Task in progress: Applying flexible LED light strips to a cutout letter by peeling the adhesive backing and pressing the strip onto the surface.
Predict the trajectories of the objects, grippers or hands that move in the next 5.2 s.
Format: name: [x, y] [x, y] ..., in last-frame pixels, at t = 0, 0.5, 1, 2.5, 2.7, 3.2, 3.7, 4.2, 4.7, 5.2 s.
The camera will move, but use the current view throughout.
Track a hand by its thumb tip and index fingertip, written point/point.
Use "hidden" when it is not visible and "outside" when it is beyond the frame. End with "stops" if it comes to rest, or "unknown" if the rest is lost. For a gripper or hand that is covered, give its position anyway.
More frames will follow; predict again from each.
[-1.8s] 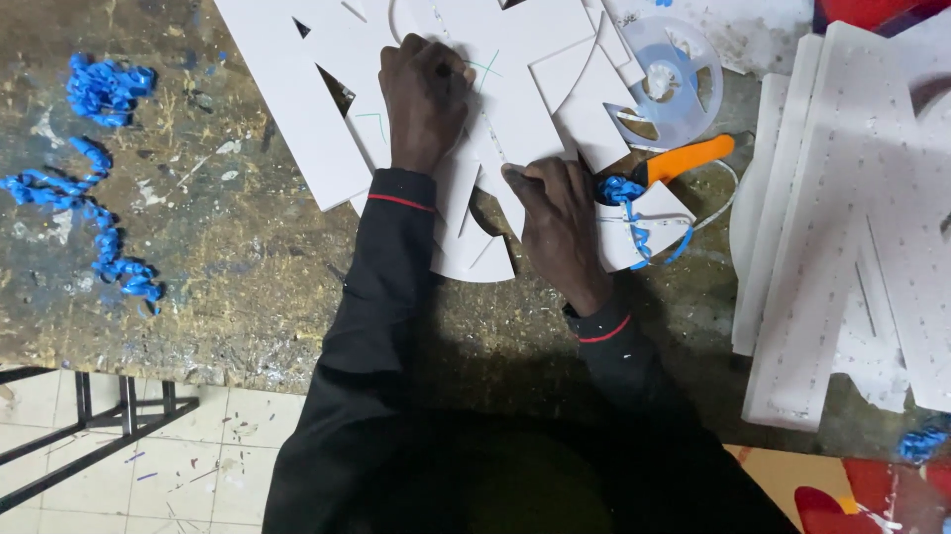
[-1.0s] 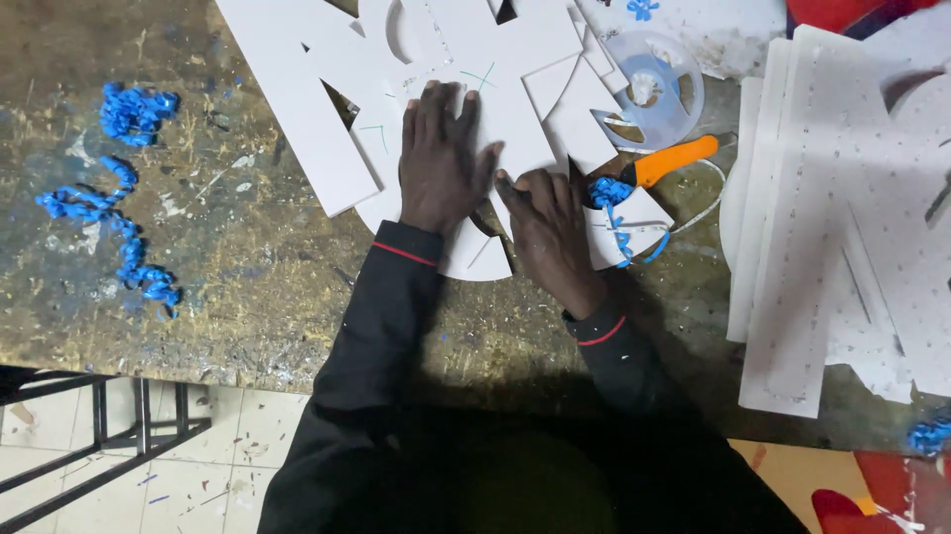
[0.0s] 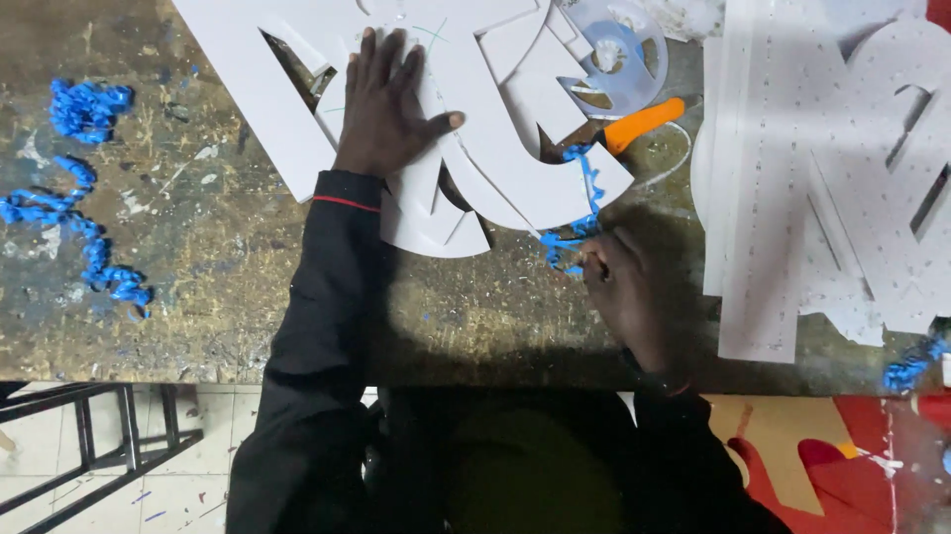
white flexible LED strip: [490, 181] [474, 175] [474, 176] [486, 204] [484, 201] [485, 196] [489, 201] [488, 198] [496, 204] [510, 210]
curly blue adhesive backing: [580, 215] [584, 189] [586, 166] [586, 166] [586, 166] [586, 166] [586, 166] [586, 166] [589, 163] [594, 181]
left hand: [460, 120]/[418, 47] [460, 129]/[436, 83] [470, 158]/[445, 78] [484, 168]/[462, 110] [482, 167]/[474, 142] [482, 176]/[471, 162] [483, 187]/[471, 166] [486, 186]/[476, 176] [493, 193]/[478, 180] [457, 180]/[446, 165]
right hand: [593, 255]/[588, 262] [487, 198]/[483, 169] [497, 211]/[476, 185] [513, 217]/[502, 206] [501, 215]/[499, 201] [497, 224]/[495, 200] [502, 220]/[500, 209] [496, 211]/[503, 210] [503, 227]/[502, 212] [577, 241]/[590, 240]

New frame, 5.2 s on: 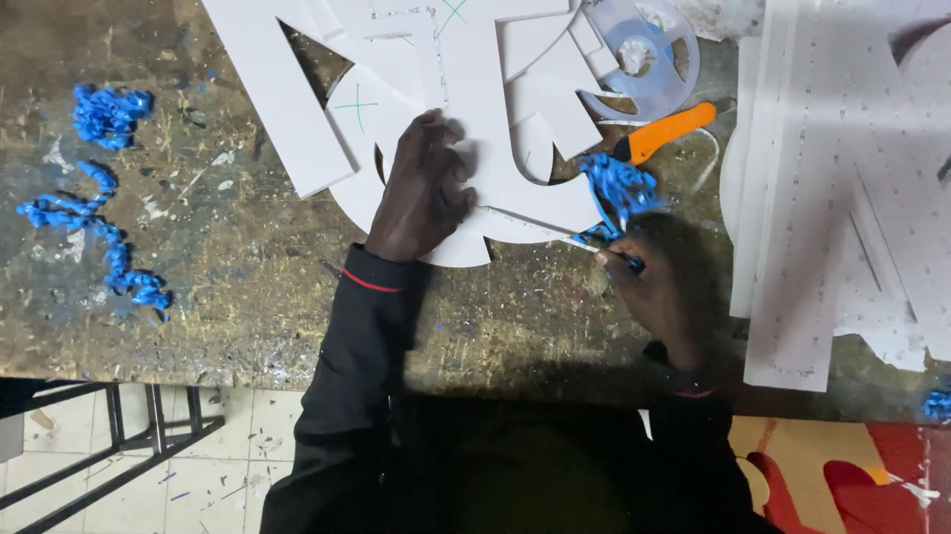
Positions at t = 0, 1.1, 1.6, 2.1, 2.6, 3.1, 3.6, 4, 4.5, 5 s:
white cutout letter f: [467, 89] [471, 96] [471, 96] [473, 102] [475, 100] [469, 101] stops
white flexible LED strip: [528, 221] [498, 218] [512, 215] [521, 221] [527, 221] [527, 224] [555, 220] [558, 219] [560, 215] [566, 220]
curly blue adhesive backing: [617, 190] [672, 223] stops
left hand: [474, 189]/[462, 175] [494, 207]/[485, 195] [483, 211]/[491, 193] [502, 216]/[493, 187] [524, 222]/[496, 195] [512, 220]/[538, 172] [543, 212]/[535, 184] [555, 211]/[544, 185] [559, 213]/[544, 184] [567, 226]/[566, 173]
right hand: [597, 255]/[610, 253] [513, 234]/[517, 234] [530, 222]/[541, 216] [540, 223]/[547, 232] [538, 221]/[552, 229] [537, 225]/[555, 228] [573, 221]/[579, 224] [571, 218]/[579, 220] [569, 213]/[575, 213] [572, 218]/[597, 195]

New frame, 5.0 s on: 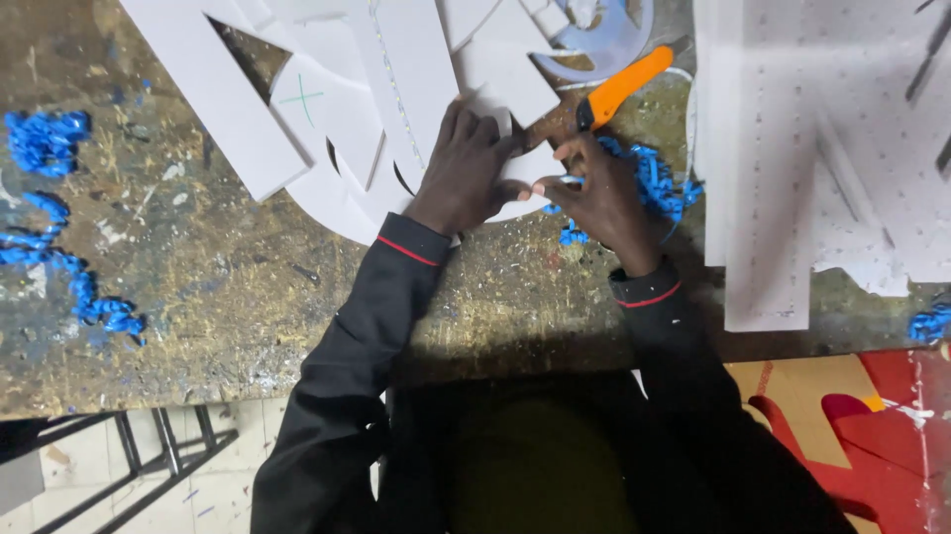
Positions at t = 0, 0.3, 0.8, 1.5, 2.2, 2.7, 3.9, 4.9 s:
white cutout letter f: [413, 82] [449, 62] [436, 70] [443, 72] [440, 79] [444, 80] [449, 75] [452, 76]
white flexible LED strip: [532, 190] [548, 206] [466, 220] [461, 216] [437, 210] [453, 210] [475, 219] [489, 214]
left hand: [534, 196]/[526, 142] [556, 227]/[558, 155] [446, 206]/[473, 181] [426, 223]/[429, 208] [418, 179]/[409, 171] [425, 183]/[415, 179] [460, 197]/[443, 176] [487, 236]/[494, 226]
right hand: [537, 188]/[560, 161] [537, 196]/[557, 160] [492, 234]/[489, 229] [486, 235]/[486, 222] [456, 244]/[455, 241] [480, 243]/[471, 208] [492, 236]/[477, 216] [493, 213]/[498, 207]

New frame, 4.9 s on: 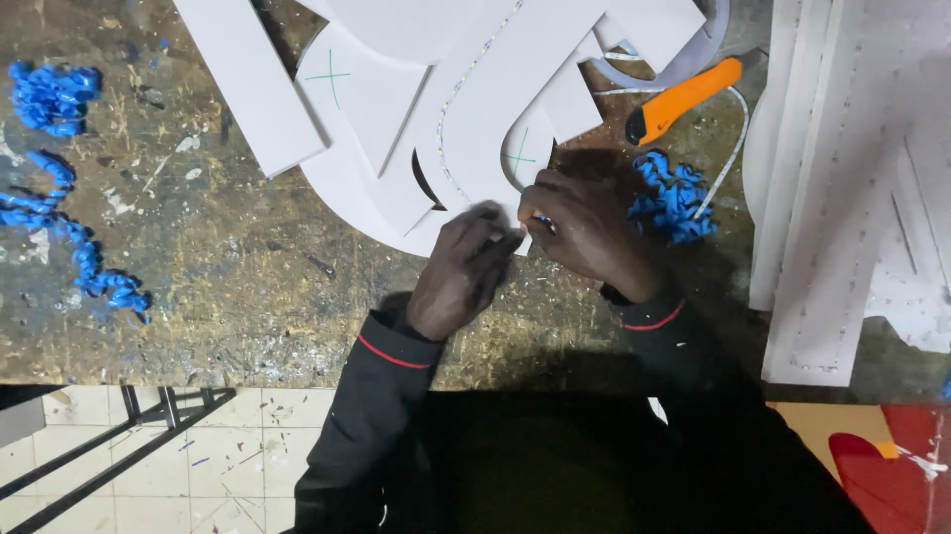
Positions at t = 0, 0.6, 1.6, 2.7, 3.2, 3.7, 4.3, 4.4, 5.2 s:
white cutout letter f: [498, 71] [488, 73] [499, 114] [522, 145] [546, 131] [547, 133] [550, 132] stops
white flexible LED strip: [522, 227] [522, 222] [442, 224] [419, 193] [423, 176] [415, 170] [416, 166] [416, 165] [436, 162]
curly blue adhesive backing: [672, 199] [672, 199] [582, 222] [665, 288] [665, 270] [668, 265] [667, 257] [666, 257] [578, 246]
left hand: [515, 249]/[524, 238] [519, 251]/[531, 227] [359, 233]/[298, 156] [398, 183]/[385, 137] [413, 189]/[416, 182] [410, 186]/[413, 172] [417, 181]/[399, 161] [419, 177]/[401, 165] [422, 175]/[407, 166]
right hand: [526, 227]/[532, 222] [528, 224]/[529, 199] [556, 235]/[553, 218] [441, 197]/[428, 195] [435, 162]/[427, 163] [421, 164]/[421, 162] [430, 170]/[421, 155] [431, 171]/[420, 158] [461, 162]/[432, 136]

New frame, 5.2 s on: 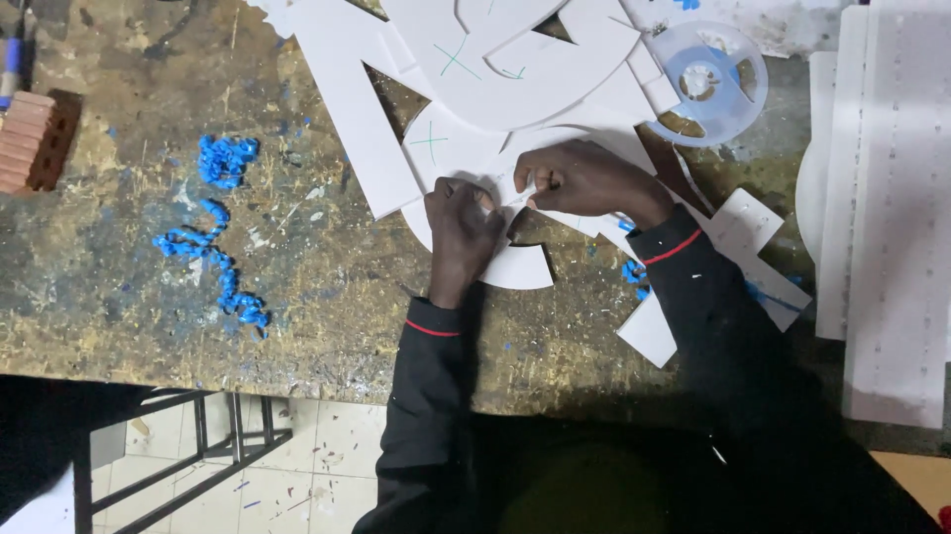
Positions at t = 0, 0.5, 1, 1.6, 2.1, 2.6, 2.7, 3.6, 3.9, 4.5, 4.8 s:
white cutout letter f: [617, 181] [617, 179] [621, 183] [619, 178] [619, 175] [616, 174] [616, 175] [619, 180] [607, 176] [557, 183] [559, 178]
white flexible LED strip: [513, 203] [513, 198] [510, 193] [552, 192] [547, 178] [553, 175] [555, 175] [560, 178] [573, 183] [543, 168] [543, 185]
curly blue adhesive backing: [639, 273] [633, 274] [631, 273] [642, 290] [696, 242] [686, 239] [684, 235] [637, 280] [639, 288] [696, 246] [748, 303]
left hand: [499, 214]/[488, 207] [503, 214]/[502, 204] [501, 231]/[510, 208] [534, 216]/[536, 188] [531, 210]/[537, 190] [545, 222]/[543, 181] [552, 221]/[544, 179] [555, 221]/[557, 181] [543, 204]/[540, 189] [463, 203]/[460, 191] [497, 200]/[496, 180]
right hand: [536, 202]/[512, 181] [528, 186]/[524, 191] [555, 208]/[532, 199] [574, 213]/[574, 205] [583, 174]/[572, 180] [580, 173]/[572, 180] [581, 174]/[572, 179] [587, 192]/[572, 190] [621, 214]/[598, 202] [763, 184]/[736, 168] [718, 191]/[689, 172]

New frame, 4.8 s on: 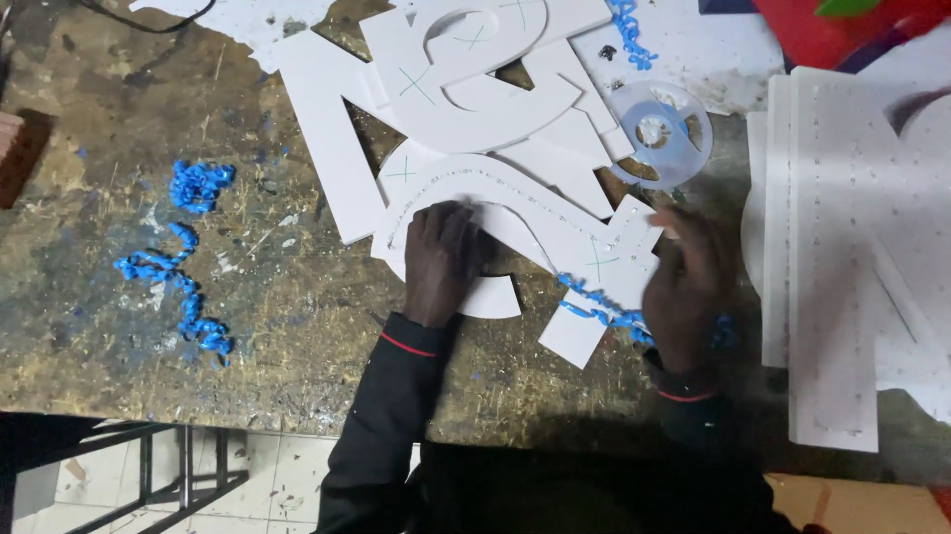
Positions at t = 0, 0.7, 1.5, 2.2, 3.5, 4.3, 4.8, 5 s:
white flexible LED strip: [517, 218] [495, 210] [501, 214] [500, 206] [506, 218] [529, 230] [550, 246] [566, 252]
left hand: [474, 231]/[473, 212] [484, 223]/[482, 203] [488, 242]/[492, 211] [479, 227]/[476, 197] [487, 255]/[495, 214] [478, 246]/[490, 212] [558, 280]/[557, 245] [556, 282]/[567, 245]
right hand: [675, 228]/[648, 210] [536, 240]/[512, 225] [537, 244]/[511, 227] [524, 242]/[512, 223] [540, 245]/[519, 236] [581, 263]/[561, 255] [585, 265]/[560, 257] [592, 271]/[567, 261]

